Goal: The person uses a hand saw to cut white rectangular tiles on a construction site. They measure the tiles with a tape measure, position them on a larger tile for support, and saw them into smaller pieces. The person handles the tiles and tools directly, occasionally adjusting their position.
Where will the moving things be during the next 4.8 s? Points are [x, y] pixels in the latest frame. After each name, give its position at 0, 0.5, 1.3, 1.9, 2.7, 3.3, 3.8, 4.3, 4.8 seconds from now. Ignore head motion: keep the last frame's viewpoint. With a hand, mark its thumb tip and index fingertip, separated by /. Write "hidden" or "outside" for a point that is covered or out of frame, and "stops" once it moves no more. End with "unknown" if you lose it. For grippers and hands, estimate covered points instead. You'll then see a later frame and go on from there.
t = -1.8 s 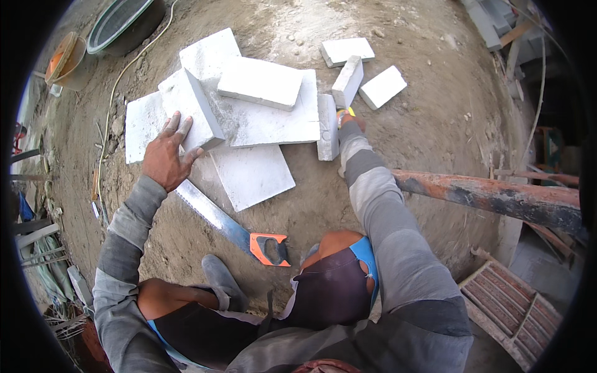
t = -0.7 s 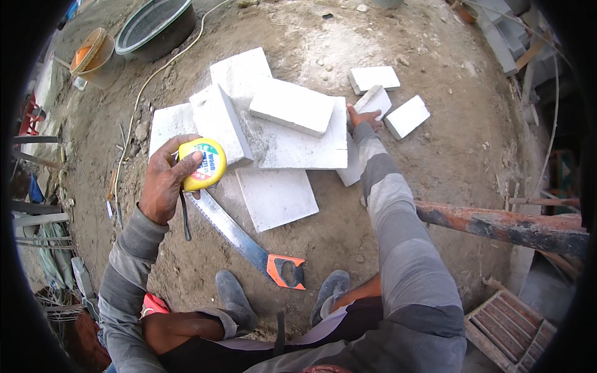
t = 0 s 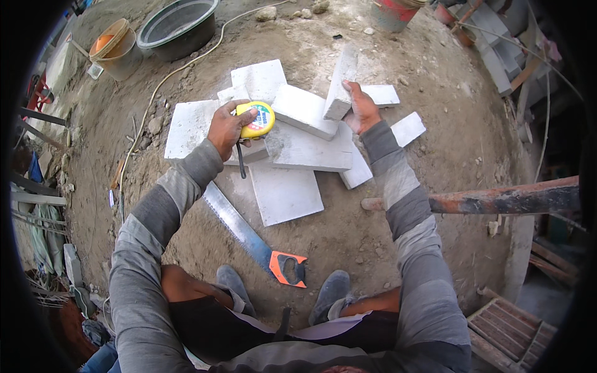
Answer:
yellow tape measure: [255, 119] [268, 130] [323, 136] [319, 141] [317, 153] [362, 125] [351, 115] [338, 109] [340, 109]
thin white tile piece: [341, 82] [328, 97] [320, 93] stops
left hand: [256, 110]/[252, 104] [271, 131]/[265, 117] [285, 121]/[284, 114] [297, 135]/[298, 132] [297, 144]/[298, 139] [286, 87]/[291, 90] [311, 91]/[307, 97] stops
right hand: [346, 80]/[336, 84] [331, 99]/[337, 97] [332, 123]/[317, 128] [320, 129]/[312, 126] [311, 169]/[306, 144] [352, 126]/[361, 117] [343, 109]/[348, 117] [336, 100]/[340, 113] [334, 98]/[335, 109]

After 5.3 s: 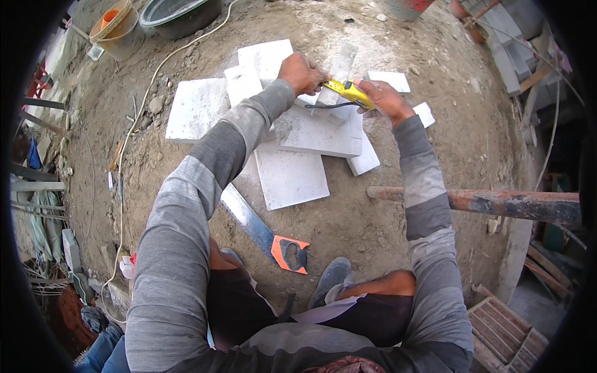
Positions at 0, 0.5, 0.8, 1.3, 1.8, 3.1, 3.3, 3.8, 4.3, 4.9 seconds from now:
yellow tape measure: [356, 94] [357, 93] [357, 93] [358, 93] [359, 95] [357, 93] [378, 81] [385, 141] [371, 124] [385, 126]
left hand: [329, 77]/[323, 78] [329, 78]/[322, 79] [329, 75]/[324, 78] [329, 77]/[324, 77] [332, 75]/[328, 79] [328, 77]/[322, 77] [336, 56]/[326, 53] [249, 88]/[249, 81] [253, 104]/[251, 92] [260, 112]/[262, 99]
right hand: [353, 80]/[352, 89] [353, 81]/[353, 93] [354, 81]/[353, 93] [357, 82]/[355, 93] [360, 83]/[355, 91] [356, 81]/[355, 92] [389, 63]/[377, 78] [395, 134]/[386, 140] [366, 124]/[372, 122] [368, 132]/[369, 127]

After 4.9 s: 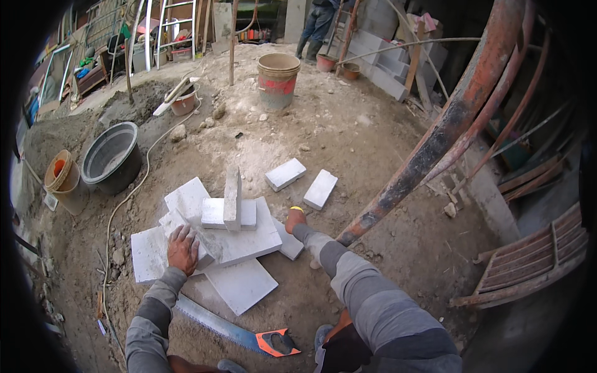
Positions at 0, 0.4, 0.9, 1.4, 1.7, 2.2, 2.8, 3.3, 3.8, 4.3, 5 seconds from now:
thin white tile piece: [233, 197] [233, 197] [233, 197] [233, 197] [233, 197] [232, 197] [308, 203] [303, 218] stops
thick white rectangular block: [227, 214] [227, 214] [227, 214] [227, 214] [227, 214] [227, 214] [227, 214] [227, 214] [220, 204] [175, 219] [177, 228]
thick white rectangular block: [189, 241] [189, 241] [189, 241] [189, 241] [189, 241] [189, 241] [184, 242] [189, 239] [189, 238] [202, 259] [202, 259]
right hand: [288, 221]/[288, 216] [286, 218]/[286, 215] [284, 221]/[289, 219] [279, 222]/[286, 220] [277, 224]/[285, 219] [218, 205]/[250, 177] [308, 199]/[317, 198] [256, 204]/[262, 174] [231, 210]/[236, 199] [191, 211]/[194, 216] [197, 238]/[194, 225]

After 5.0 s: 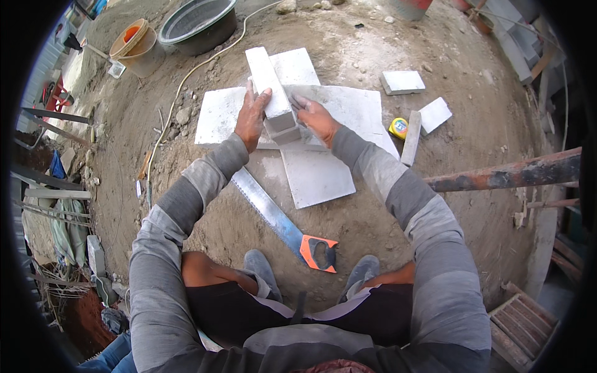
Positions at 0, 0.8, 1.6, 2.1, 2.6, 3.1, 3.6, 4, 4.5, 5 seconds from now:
hand saw with orange handle: [283, 224] [283, 224] [283, 224] [283, 224] [283, 224] [283, 224] [283, 224] [274, 228] [271, 236] [246, 234]
left hand: [266, 91]/[256, 83] [281, 99]/[272, 87] [286, 105]/[272, 87] [280, 101]/[268, 87] [282, 102]/[266, 87] [285, 100]/[269, 87] [233, 90]/[232, 95] [332, 270]/[327, 246] [324, 279]/[312, 257] [257, 314]/[233, 298]
right hand: [290, 107]/[287, 94] [270, 135]/[289, 108] [281, 134]/[289, 109] [285, 133]/[286, 111] [286, 131]/[287, 111] [291, 130]/[288, 109] [323, 94]/[321, 93] [354, 115]/[345, 115] [336, 124]/[330, 120] [277, 77]/[271, 58]

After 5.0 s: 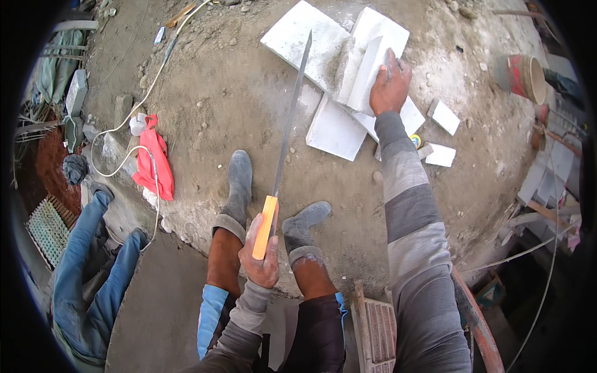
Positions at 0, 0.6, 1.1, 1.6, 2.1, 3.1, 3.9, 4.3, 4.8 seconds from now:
hand saw with orange handle: [281, 168] [305, 173] [334, 147] [340, 140] [344, 141] [326, 161] [271, 196] [254, 183] [252, 168]
thick white rectangular block: [371, 73] [371, 73] [367, 71] [366, 75] [367, 73] [367, 77] [369, 79] [400, 145] [430, 123]
left hand: [275, 239]/[259, 219] [294, 235]/[281, 212] [321, 234]/[308, 209] [324, 215]/[311, 193] [329, 216]/[317, 194] [296, 236]/[288, 214] [248, 282]/[240, 265] [236, 256]/[230, 239] [231, 239]/[230, 224]
right hand: [383, 69]/[393, 51] [377, 70]/[391, 51] [382, 71]/[394, 52] [377, 70]/[392, 51] [377, 70]/[391, 52] [379, 70]/[391, 52] [364, 89]/[403, 75] [409, 149]/[408, 147] [447, 133]/[442, 126]

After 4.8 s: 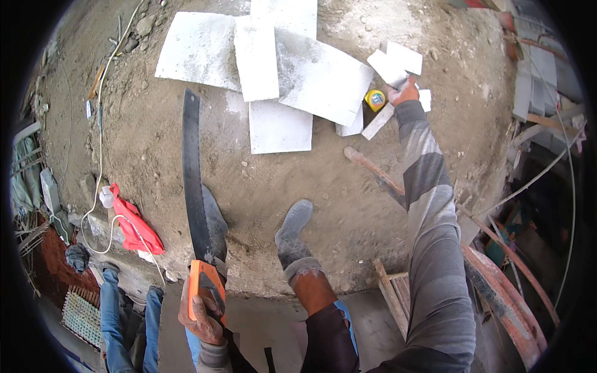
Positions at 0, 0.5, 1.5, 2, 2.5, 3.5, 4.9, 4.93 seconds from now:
hand saw with orange handle: [196, 210] [177, 192] [227, 121] [242, 122] [242, 130] [246, 123] [245, 111] [245, 111]
thick white rectangular block: [388, 70] [369, 54] stops
left hand: [192, 296]/[192, 277] [201, 302]/[206, 286] [226, 196]/[212, 178] [241, 189]/[229, 171] [243, 194]/[231, 177] [248, 184]/[242, 169] [242, 183]/[232, 165] [241, 182]/[232, 165]
right hand: [411, 74]/[402, 68] [283, 81]/[290, 74] [273, 21]/[278, 13] [267, 17]/[271, 7] [267, 17]/[270, 8] [266, 18]/[269, 9] [254, 29]/[266, 8] [254, 29]/[266, 9]

